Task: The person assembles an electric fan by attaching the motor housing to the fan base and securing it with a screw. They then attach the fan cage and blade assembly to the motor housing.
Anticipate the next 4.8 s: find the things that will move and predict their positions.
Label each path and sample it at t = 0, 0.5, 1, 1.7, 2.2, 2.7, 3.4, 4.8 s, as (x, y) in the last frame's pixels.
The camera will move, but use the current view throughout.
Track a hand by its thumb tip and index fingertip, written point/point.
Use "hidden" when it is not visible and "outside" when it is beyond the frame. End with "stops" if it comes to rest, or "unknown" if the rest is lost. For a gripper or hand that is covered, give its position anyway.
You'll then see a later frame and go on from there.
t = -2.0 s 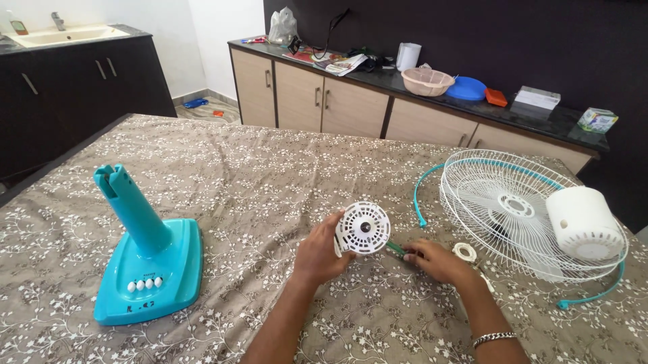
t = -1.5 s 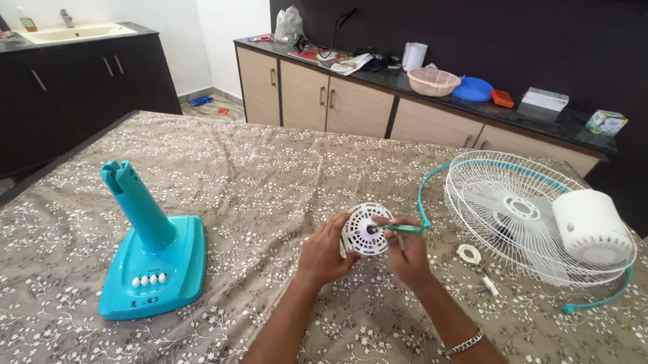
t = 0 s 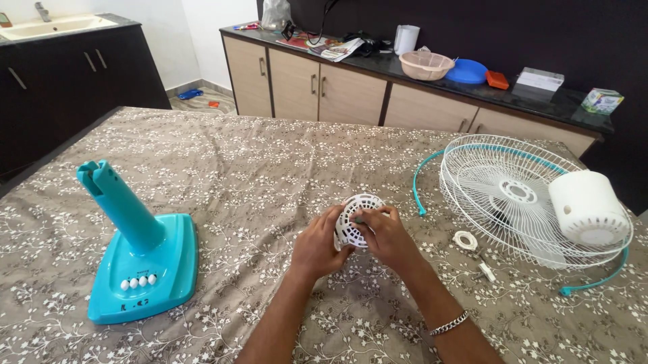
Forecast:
right hand: (357, 227)/(353, 215) (359, 227)/(354, 213) (361, 226)/(354, 210) (362, 228)/(357, 212) (352, 234)/(345, 224) (356, 230)/(347, 213) (346, 235)/(340, 226) (351, 238)/(344, 221)

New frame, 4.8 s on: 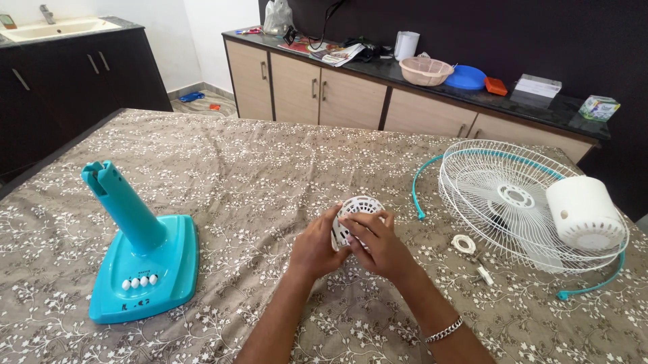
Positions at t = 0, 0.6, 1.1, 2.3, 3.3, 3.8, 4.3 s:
left hand: (349, 247)/(335, 204) (352, 251)/(335, 206) (350, 250)/(339, 209) (351, 253)/(337, 210) (353, 254)/(337, 209) (353, 253)/(337, 207) (354, 257)/(342, 215)
right hand: (351, 242)/(345, 224) (360, 236)/(351, 218) (357, 241)/(352, 228) (353, 240)/(350, 232) (353, 240)/(353, 231) (362, 238)/(352, 229) (363, 220)/(370, 213)

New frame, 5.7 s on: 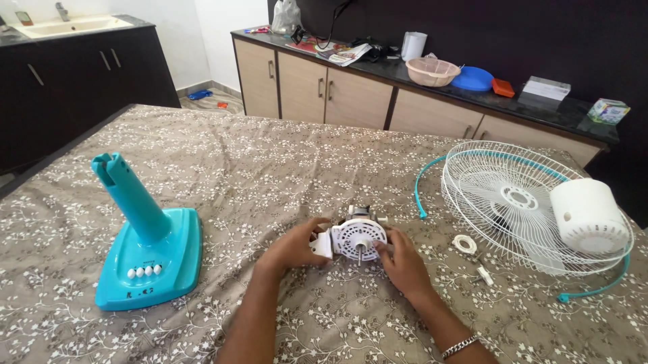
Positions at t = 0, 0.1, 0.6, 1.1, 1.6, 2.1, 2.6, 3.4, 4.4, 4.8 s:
fan motor with white vented front plate: (358, 234) (362, 235) (358, 232) (356, 234) (355, 239) (358, 230) (359, 224) (358, 220) (332, 209) (327, 210)
white cylindrical motor cover: (588, 216) (588, 216) (588, 216) (588, 216) (588, 216) (588, 216) (588, 216) (588, 216) (566, 149) (452, 176)
left hand: (326, 266)/(328, 221) (328, 259)/(327, 214) (322, 221)/(324, 215) (321, 217)/(318, 224) (322, 219)/(307, 219) (319, 212)/(305, 220) (313, 206)/(316, 219) (348, 226)/(357, 228) (315, 212)/(331, 211) (307, 210)/(325, 207)
right hand: (375, 242)/(384, 237) (376, 241)/(384, 237) (374, 243)/(378, 238) (372, 252)/(376, 248) (369, 250)/(373, 229) (375, 255)/(381, 246) (377, 254)/(383, 245) (374, 255)/(381, 244) (544, 186)/(616, 162) (493, 192)/(484, 167)

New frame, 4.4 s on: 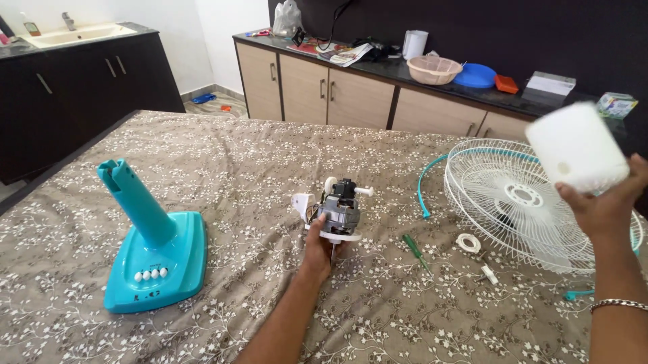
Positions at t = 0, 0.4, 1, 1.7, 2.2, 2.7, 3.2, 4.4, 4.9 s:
fan motor with white vented front plate: (337, 213) (332, 215) (332, 216) (335, 219) (345, 229) (344, 237) (332, 235) (347, 247) (334, 244)
white cylindrical motor cover: (577, 150) (458, 180) (385, 218) (394, 211) (402, 218) (391, 222) (369, 219) (388, 224) (369, 227)
left hand: (321, 217)/(337, 216) (312, 215)/(331, 212) (314, 216)/(333, 220) (316, 219)/(331, 222) (335, 221)/(307, 210) (342, 228)/(342, 220) (336, 224)/(331, 210) (341, 224)/(325, 208) (321, 211)/(320, 208)
right hand: (554, 188)/(630, 163) (501, 195)/(491, 170) (430, 208)/(415, 208) (424, 208)/(421, 194) (428, 227)/(437, 194) (416, 231)/(424, 201) (403, 207)/(408, 202) (422, 220)/(419, 202) (405, 217)/(399, 205)

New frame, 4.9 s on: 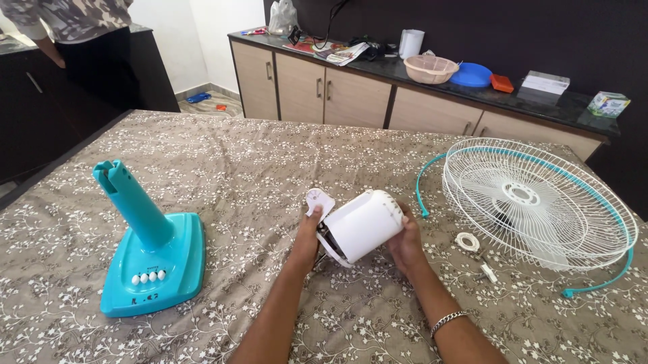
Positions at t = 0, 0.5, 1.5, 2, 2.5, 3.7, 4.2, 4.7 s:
fan motor with white vented front plate: (330, 242) (340, 251) (334, 252) (334, 251) (325, 249) (328, 251) (338, 248) (370, 233)
white cylindrical motor cover: (366, 224) (369, 226) (365, 229) (363, 226) (354, 228) (346, 221) (350, 215) (363, 207)
left hand: (317, 209)/(315, 206) (334, 246)/(321, 203) (320, 221)/(304, 210) (324, 216)/(322, 211) (310, 208)/(324, 206) (320, 236)/(324, 223) (321, 221)/(333, 225) (343, 209)/(359, 224)
right hand: (401, 214)/(395, 202) (394, 216)/(396, 203) (386, 224)/(392, 200) (384, 223)/(385, 196) (373, 225)/(377, 194) (349, 246)/(368, 196) (350, 257)/(356, 219) (389, 215)/(378, 203)

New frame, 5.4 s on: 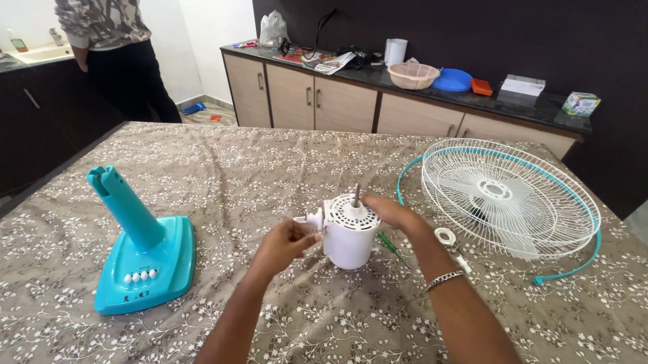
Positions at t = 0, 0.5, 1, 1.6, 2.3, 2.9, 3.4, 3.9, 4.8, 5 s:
left hand: (315, 239)/(308, 238) (325, 230)/(322, 218) (319, 222)/(322, 219) (320, 222)/(318, 219) (325, 231)/(325, 219) (330, 233)/(313, 198) (329, 235)/(323, 209) (331, 227)/(327, 197) (349, 244)/(332, 175) (349, 240)/(333, 186)
right hand: (362, 197)/(355, 203) (361, 198)/(354, 203) (363, 198)/(355, 204) (364, 200)/(360, 209) (363, 200)/(357, 205) (357, 200)/(351, 197) (348, 248)/(364, 193) (341, 245)/(375, 188) (336, 260)/(365, 206) (334, 259)/(365, 207)

